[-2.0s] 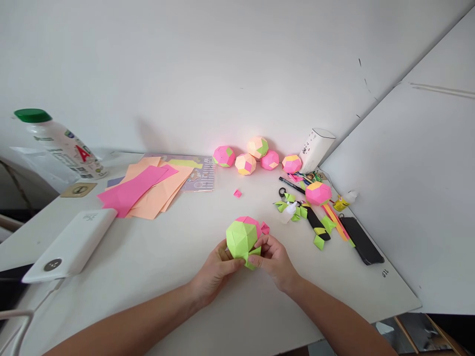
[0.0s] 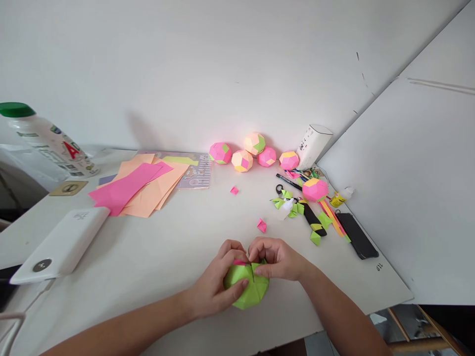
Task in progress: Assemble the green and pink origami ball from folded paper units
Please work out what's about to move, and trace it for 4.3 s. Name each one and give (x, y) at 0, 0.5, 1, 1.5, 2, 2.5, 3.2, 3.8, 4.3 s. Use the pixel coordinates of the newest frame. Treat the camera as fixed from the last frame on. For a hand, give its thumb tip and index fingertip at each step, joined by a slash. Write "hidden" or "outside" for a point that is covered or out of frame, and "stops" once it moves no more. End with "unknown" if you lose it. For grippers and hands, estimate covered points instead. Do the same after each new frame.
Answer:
green and pink origami ball: (247, 283) (246, 287) (246, 290) (248, 290) (250, 271) (247, 255) (249, 262) (248, 265) (248, 266)
clear glue bottle with white nozzle: (286, 210) (286, 210) (286, 210) (286, 210) (286, 209) (281, 230) (274, 247) stops
left hand: (246, 278)/(251, 267) (244, 274)/(243, 277) (242, 277)/(243, 278) (243, 272)/(238, 278) (242, 258)/(237, 266) (237, 246)/(236, 259) (244, 257)/(239, 268) stops
right hand: (256, 274)/(253, 262) (252, 272)/(252, 262) (252, 272)/(250, 264) (280, 224)/(281, 226) (278, 213)/(285, 205) (281, 239)/(288, 222) (279, 245)/(285, 235) (281, 244)/(285, 235) (281, 240)/(285, 234)

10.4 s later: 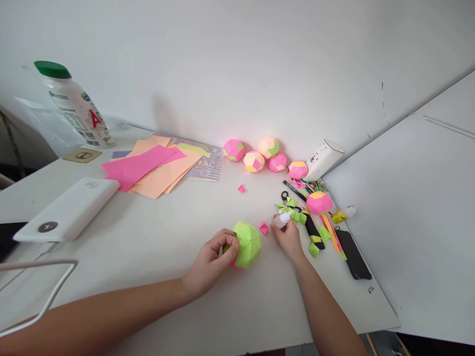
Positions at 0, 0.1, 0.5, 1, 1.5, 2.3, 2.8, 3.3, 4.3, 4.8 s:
green and pink origami ball: (243, 245) (243, 244) (243, 241) (246, 250) (241, 270) (238, 271) (244, 261) stops
left hand: (237, 244)/(235, 256) (237, 242)/(234, 255) (236, 238)/(237, 250) (242, 264)/(255, 260) (232, 266)/(251, 254) (231, 260)/(242, 258) (231, 267)/(246, 266) (231, 265)/(241, 268) stops
right hand: (272, 224)/(277, 214) (275, 227)/(282, 212) (275, 236)/(274, 236) (254, 254)/(255, 233) (249, 265)/(248, 247) (255, 262)/(253, 263) (262, 257)/(256, 269) (258, 259)/(253, 270) stops

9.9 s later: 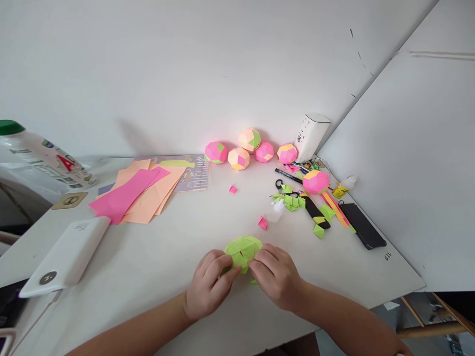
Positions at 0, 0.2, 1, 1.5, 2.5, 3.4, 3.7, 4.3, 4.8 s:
green and pink origami ball: (243, 257) (243, 257) (244, 266) (241, 260) (234, 248) (233, 253) (234, 253) (242, 274) (246, 277)
left hand: (230, 266)/(240, 270) (230, 266)/(240, 270) (242, 309)/(242, 237) (245, 284)/(246, 234) (238, 255)/(232, 228) (247, 279)/(226, 234) (246, 275)/(227, 231) (249, 314)/(253, 245) (253, 320)/(256, 250)
right hand: (256, 258)/(259, 278) (256, 259)/(259, 279) (255, 263)/(252, 273) (260, 249)/(255, 260) (256, 251)/(254, 250) (252, 258)/(252, 260) (252, 259)/(255, 259) (256, 267)/(261, 267) (258, 268)/(262, 267)

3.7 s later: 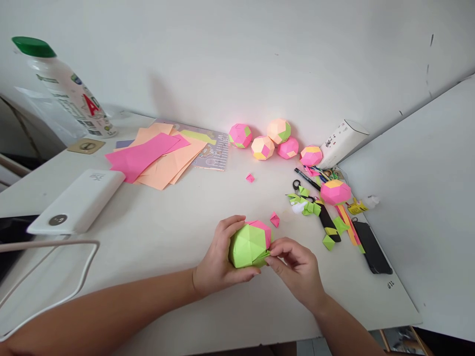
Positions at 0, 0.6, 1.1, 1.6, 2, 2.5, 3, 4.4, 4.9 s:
green and pink origami ball: (250, 246) (256, 269) (258, 274) (259, 276) (258, 275) (257, 262) (256, 256) (257, 258) (259, 260)
left hand: (259, 271)/(248, 222) (256, 311)/(271, 243) (258, 318)/(274, 249) (259, 318)/(276, 252) (261, 323)/(277, 254) (266, 298)/(269, 240) (264, 288)/(267, 236) (263, 295)/(268, 240) (259, 281)/(271, 242)
right hand: (268, 257)/(272, 258) (272, 266)/(276, 267) (273, 268)/(276, 267) (274, 271)/(275, 270) (269, 266)/(272, 264) (276, 250)/(274, 247) (268, 250)/(272, 262) (261, 256)/(269, 269) (262, 254)/(270, 271)

